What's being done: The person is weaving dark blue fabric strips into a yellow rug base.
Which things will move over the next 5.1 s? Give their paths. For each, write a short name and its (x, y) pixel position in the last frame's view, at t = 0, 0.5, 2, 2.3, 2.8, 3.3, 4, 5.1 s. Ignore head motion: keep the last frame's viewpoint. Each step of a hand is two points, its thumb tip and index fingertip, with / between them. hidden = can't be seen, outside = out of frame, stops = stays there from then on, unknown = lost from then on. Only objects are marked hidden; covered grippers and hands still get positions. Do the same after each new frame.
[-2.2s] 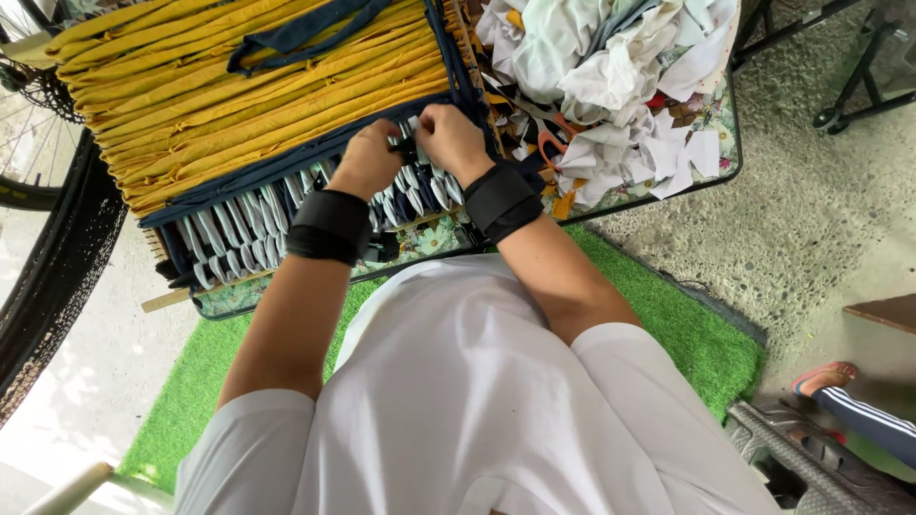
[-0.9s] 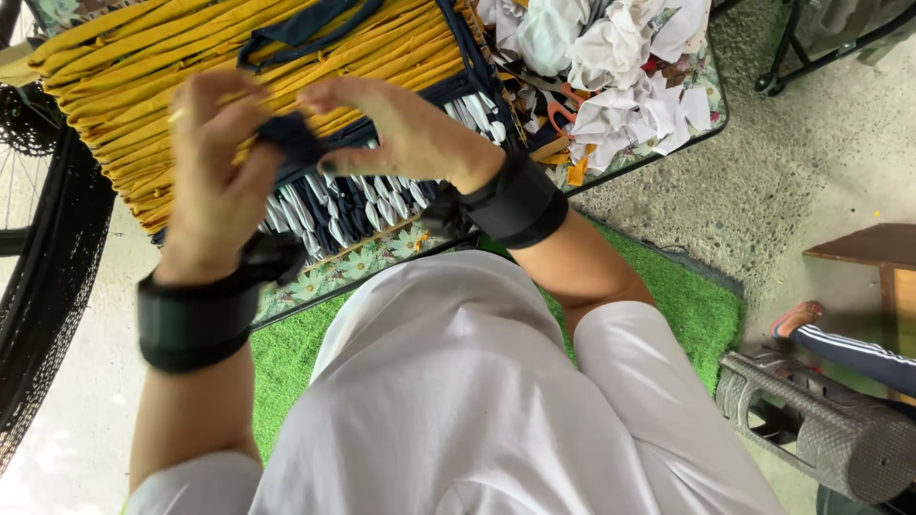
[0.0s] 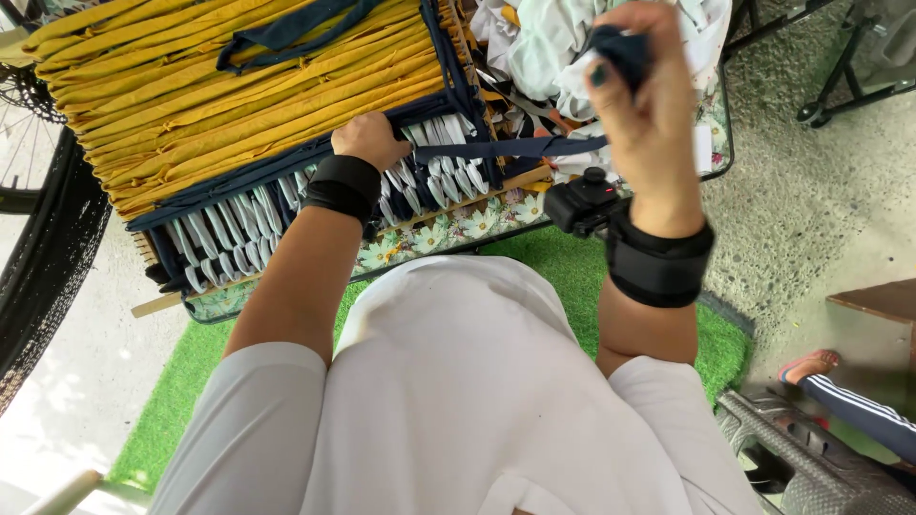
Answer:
dark blue fabric strip: (572, 145) (399, 121) (380, 140) (282, 197) (277, 227) (288, 136) (580, 134) (383, 155)
left hand: (408, 148)/(387, 137) (394, 137)/(379, 138) (360, 149)/(355, 143) (179, 246)/(168, 238) (145, 304)/(148, 308) (263, 134)/(262, 114) (422, 141)/(399, 123) (367, 164)/(364, 150)
right hand: (599, 64)/(605, 43) (409, 122)/(404, 113) (412, 119)/(420, 127) (413, 121)/(433, 132) (436, 144)/(439, 146) (276, 206)/(259, 125) (603, 28)/(595, 12) (399, 131)/(413, 133)

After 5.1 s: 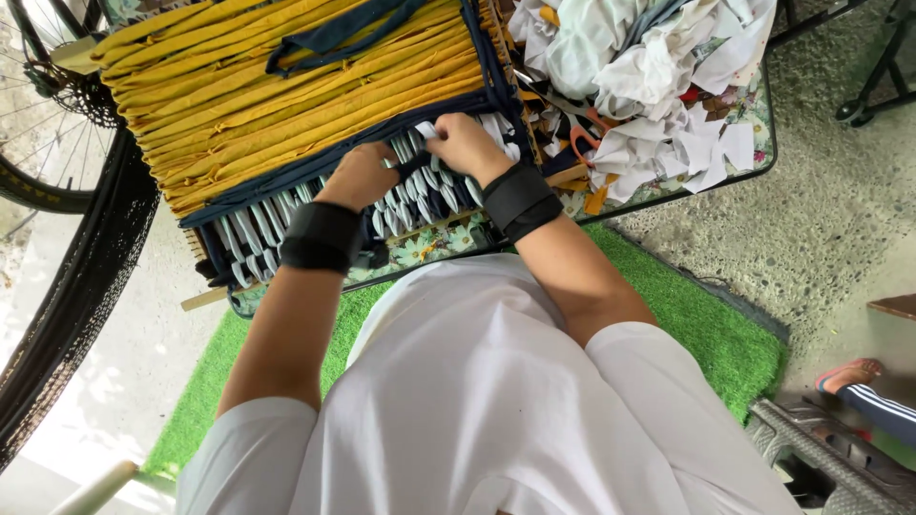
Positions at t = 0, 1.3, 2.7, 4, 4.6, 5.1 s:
dark blue fabric strip: (411, 164) (361, 138) (430, 176) (312, 220) (308, 199) (527, 137)
left hand: (395, 173)/(393, 160) (329, 111)/(339, 89) (407, 162)/(392, 147) (176, 271)/(196, 273) (258, 199)/(276, 189) (432, 150)/(439, 151)
right hand: (426, 141)/(440, 142) (361, 174)/(357, 163) (423, 160)/(423, 151) (443, 142)/(453, 138) (370, 154)/(370, 112) (558, 47)/(550, 43)

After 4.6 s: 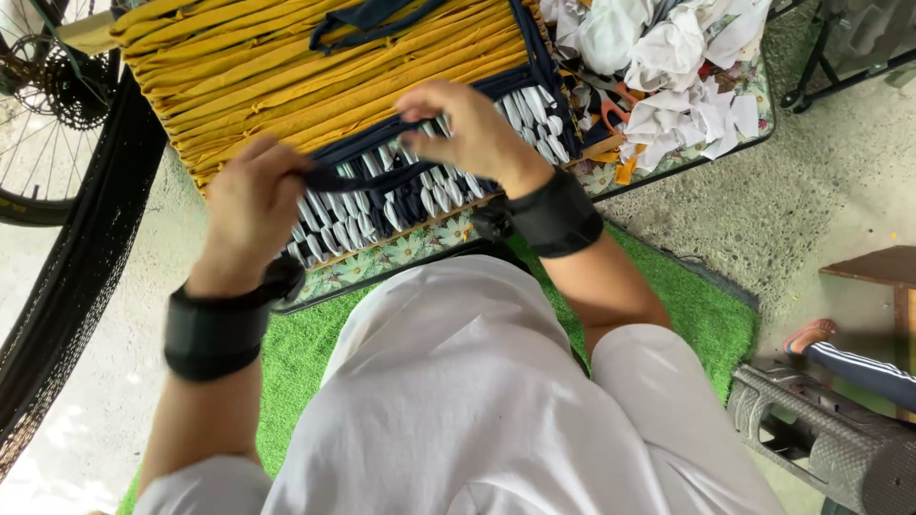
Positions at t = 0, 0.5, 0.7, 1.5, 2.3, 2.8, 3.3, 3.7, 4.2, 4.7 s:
dark blue fabric strip: (336, 180) (571, 121) (573, 130) (452, 146) (440, 160) (391, 137) (308, 180) (309, 169) (472, 30) (492, 136)
left hand: (287, 178)/(305, 169) (442, 146)/(448, 147) (426, 147)/(429, 146) (428, 138)/(423, 127) (422, 121)/(409, 129) (372, 144)/(375, 133) (196, 217)/(193, 231) (231, 192)/(220, 207) (417, 83)/(417, 95) (411, 121)/(395, 107)
right hand: (400, 139)/(401, 98) (608, 38)/(599, 35) (598, 57)/(586, 58) (465, 121)/(472, 124) (419, 129)/(420, 124) (410, 115)/(423, 113) (425, 115)/(436, 112) (426, 117)/(434, 102) (464, 49)/(463, 18) (495, 49)/(491, 34)

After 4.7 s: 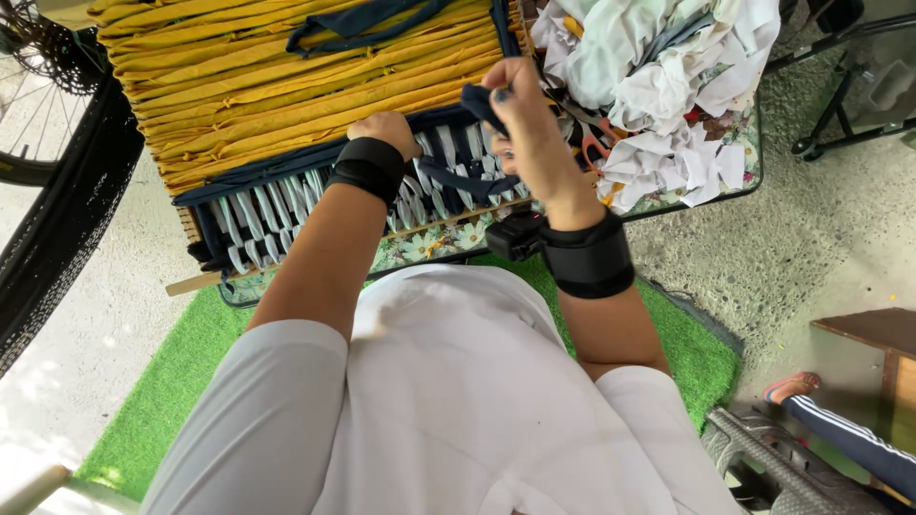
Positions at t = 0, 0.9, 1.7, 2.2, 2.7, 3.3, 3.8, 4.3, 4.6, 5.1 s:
dark blue fabric strip: (487, 183) (422, 165) (374, 151) (303, 200) (308, 160) (535, 119) (461, 160) (458, 156) (460, 165) (434, 174)
left hand: (413, 144)/(398, 128) (402, 153)/(393, 152) (341, 157)/(347, 148) (185, 246)/(188, 239) (269, 169)/(280, 152) (412, 148)/(408, 146) (404, 137)/(394, 130) (422, 147)/(414, 136) (419, 149)/(396, 134) (409, 149)/(393, 145)
right hand: (494, 100)/(491, 84) (417, 153)/(417, 142) (405, 124)/(413, 129) (425, 145)/(426, 136) (337, 181)/(328, 127) (510, 142)/(541, 89) (455, 128)/(453, 121) (461, 122)/(458, 114) (470, 131)/(467, 125) (425, 144)/(419, 151)

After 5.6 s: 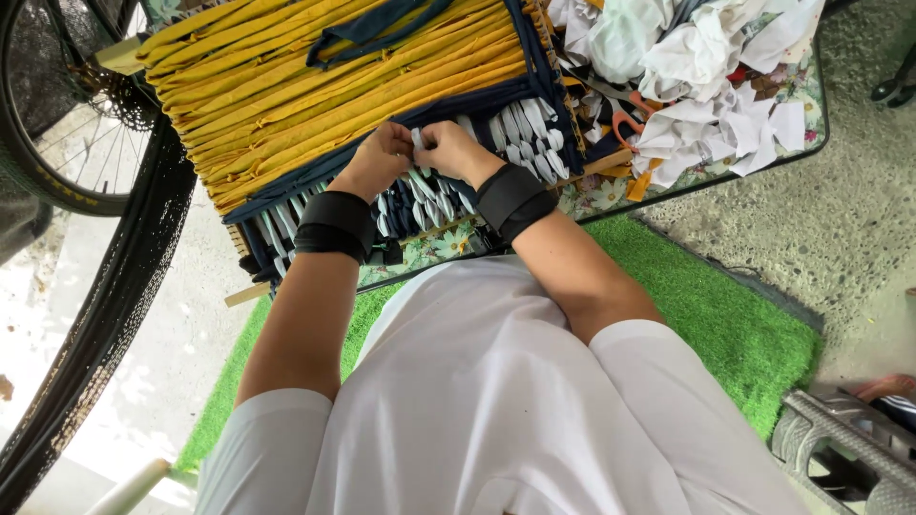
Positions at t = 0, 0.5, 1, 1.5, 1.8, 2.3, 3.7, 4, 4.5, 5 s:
dark blue fabric strip: (405, 146) (361, 168) (356, 192) (416, 93) (507, 149) (470, 162) (384, 156) (344, 194) (348, 189) (500, 76)
left hand: (413, 159)/(415, 139) (297, 180)/(304, 187) (254, 229)/(265, 231) (373, 93)/(380, 90) (422, 153)/(429, 151) (422, 153)/(408, 146) (361, 163)/(359, 183) (271, 228)/(269, 242) (286, 217)/(288, 216) (448, 121)/(448, 140)
right hand: (413, 156)/(422, 155) (439, 126)/(460, 133) (461, 141)/(467, 140) (403, 117)/(404, 117) (506, 72)/(500, 52) (460, 119)/(465, 100) (419, 124)/(439, 128) (429, 132)/(444, 128) (431, 147)/(441, 124) (481, 85)/(483, 65)

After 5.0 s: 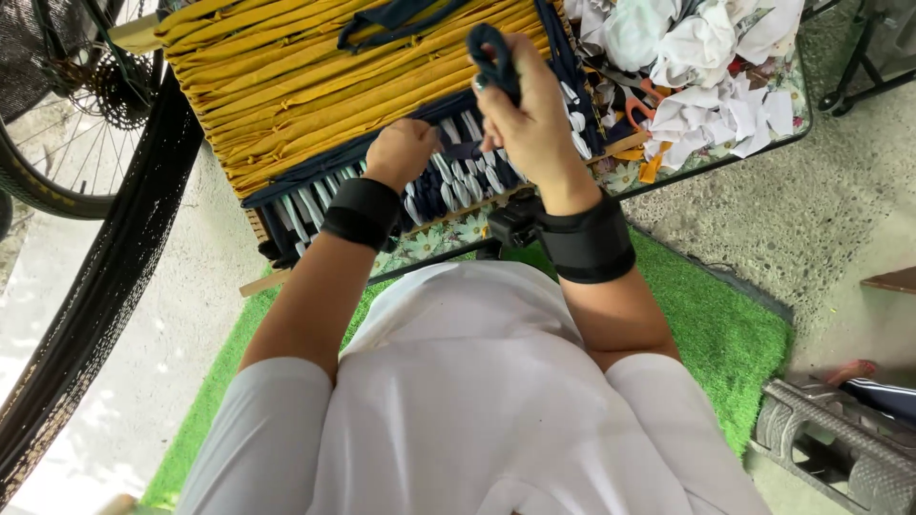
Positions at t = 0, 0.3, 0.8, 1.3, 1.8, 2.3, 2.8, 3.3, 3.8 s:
dark blue fabric strip: (494, 74) (499, 146) (474, 144) (413, 178) (418, 181) (422, 172) (426, 174) (413, 138) (408, 140)
left hand: (438, 123)/(437, 142) (420, 133)/(407, 127) (422, 147)/(404, 132) (402, 154)/(393, 150) (408, 149)/(395, 150) (410, 141)/(390, 139) (402, 144)/(401, 146) (401, 145)/(406, 140) (402, 142)/(399, 130)
right hand: (477, 82)/(478, 64) (499, 90)/(493, 85) (476, 111)/(472, 100) (447, 174)/(418, 169) (452, 177)/(429, 172) (457, 178)/(426, 171) (460, 183)/(425, 171) (417, 137)/(414, 143) (414, 138)/(419, 140)

